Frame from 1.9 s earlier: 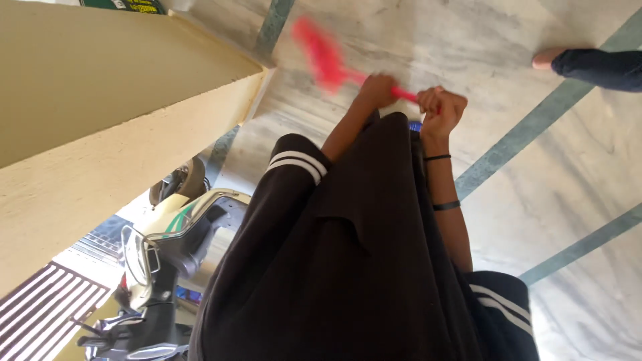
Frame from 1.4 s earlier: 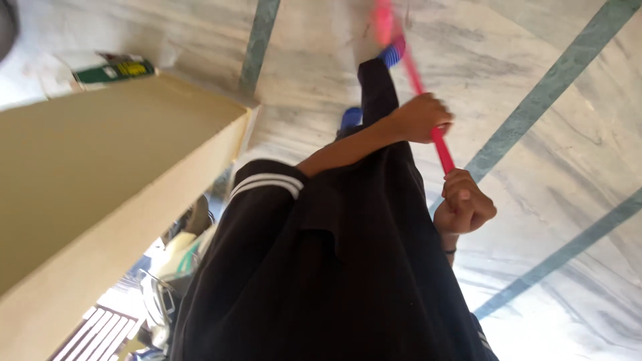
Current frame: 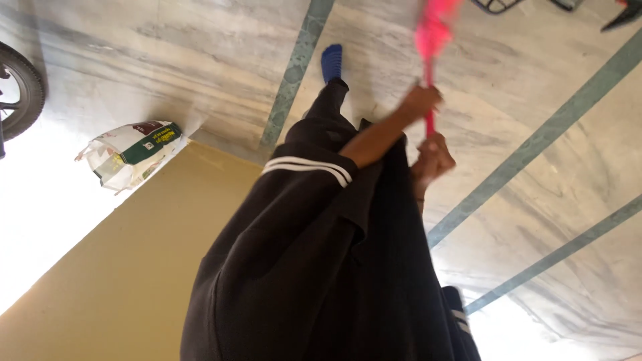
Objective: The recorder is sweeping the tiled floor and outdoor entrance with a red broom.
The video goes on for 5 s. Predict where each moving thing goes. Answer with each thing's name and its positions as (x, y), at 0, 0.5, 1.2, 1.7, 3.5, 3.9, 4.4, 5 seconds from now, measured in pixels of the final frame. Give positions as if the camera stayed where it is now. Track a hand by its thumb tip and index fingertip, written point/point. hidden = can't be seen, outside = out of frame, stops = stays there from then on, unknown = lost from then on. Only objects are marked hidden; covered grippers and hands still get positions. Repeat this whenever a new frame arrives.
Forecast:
red broom: (429, 72) (312, 54) (413, 21) (381, 14) (343, 57) (369, 95) (273, 51) outside
left hand: (436, 108)/(435, 103) (367, 103)/(368, 99) (391, 70)/(390, 70) (377, 50)/(368, 50) unknown
right hand: (434, 145)/(422, 152) (442, 146)/(434, 159) (364, 101)/(362, 111) (347, 101)/(350, 110) (357, 109)/(346, 117) (353, 180)/(340, 186) (317, 152)/(309, 164) (190, 47)/(193, 50)

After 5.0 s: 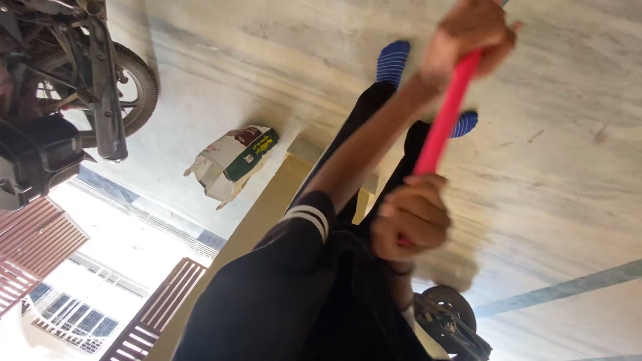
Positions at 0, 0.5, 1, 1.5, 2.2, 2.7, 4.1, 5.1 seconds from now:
red broom: (459, 80) (446, 78) (385, 196) (388, 112) outside outside (17, 5) (148, 22)
left hand: (525, 41)/(497, 59) (469, 124)/(446, 140) (447, 295)/(446, 286) (448, 157)/(442, 147) (383, 24)/(380, 16) outside (191, 43)/(193, 42) (148, 13)/outside
right hand: (387, 215)/(392, 219) (382, 310)/(384, 318) outside (348, 295)/(344, 306) (132, 151)/(137, 177) outside outside outside

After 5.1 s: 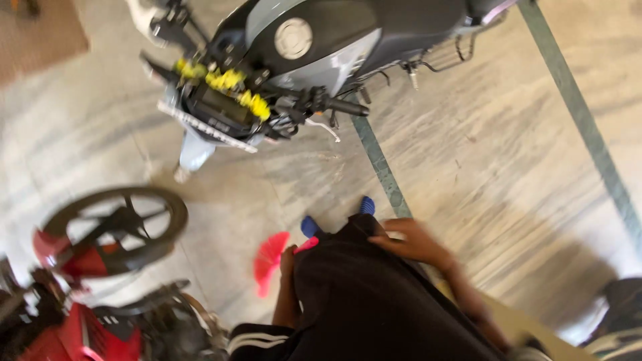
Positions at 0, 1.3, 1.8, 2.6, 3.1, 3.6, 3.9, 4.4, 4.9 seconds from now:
red broom: (299, 249) (557, 230) (480, 289) (622, 80) outside outside outside outside outside
left hand: (299, 243)/(298, 235) (511, 259)/(511, 253) (440, 281)/(442, 285) (619, 126)/(611, 118) outside outside outside outside outside
right hand: (379, 240)/(385, 237) (532, 249)/(529, 260) (528, 269)/(521, 275) outside outside outside outside outside outside

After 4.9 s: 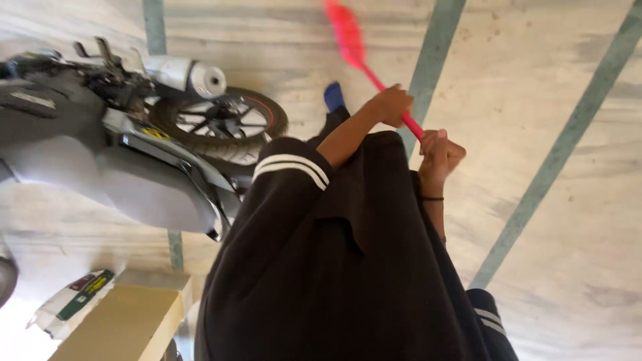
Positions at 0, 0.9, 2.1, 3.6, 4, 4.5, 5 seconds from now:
red broom: (376, 82) outside outside outside outside outside outside
left hand: (400, 125)/(395, 120) outside outside outside outside outside outside
right hand: (439, 134)/(432, 160) outside outside outside outside outside outside

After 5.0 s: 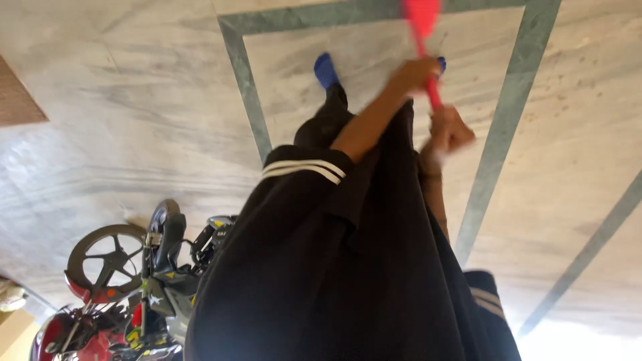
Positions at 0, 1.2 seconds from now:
red broom: (422, 52) outside
left hand: (442, 92)/(436, 85) (352, 14)/(349, 9)
right hand: (449, 118)/(437, 134) (344, 29)/(348, 68)

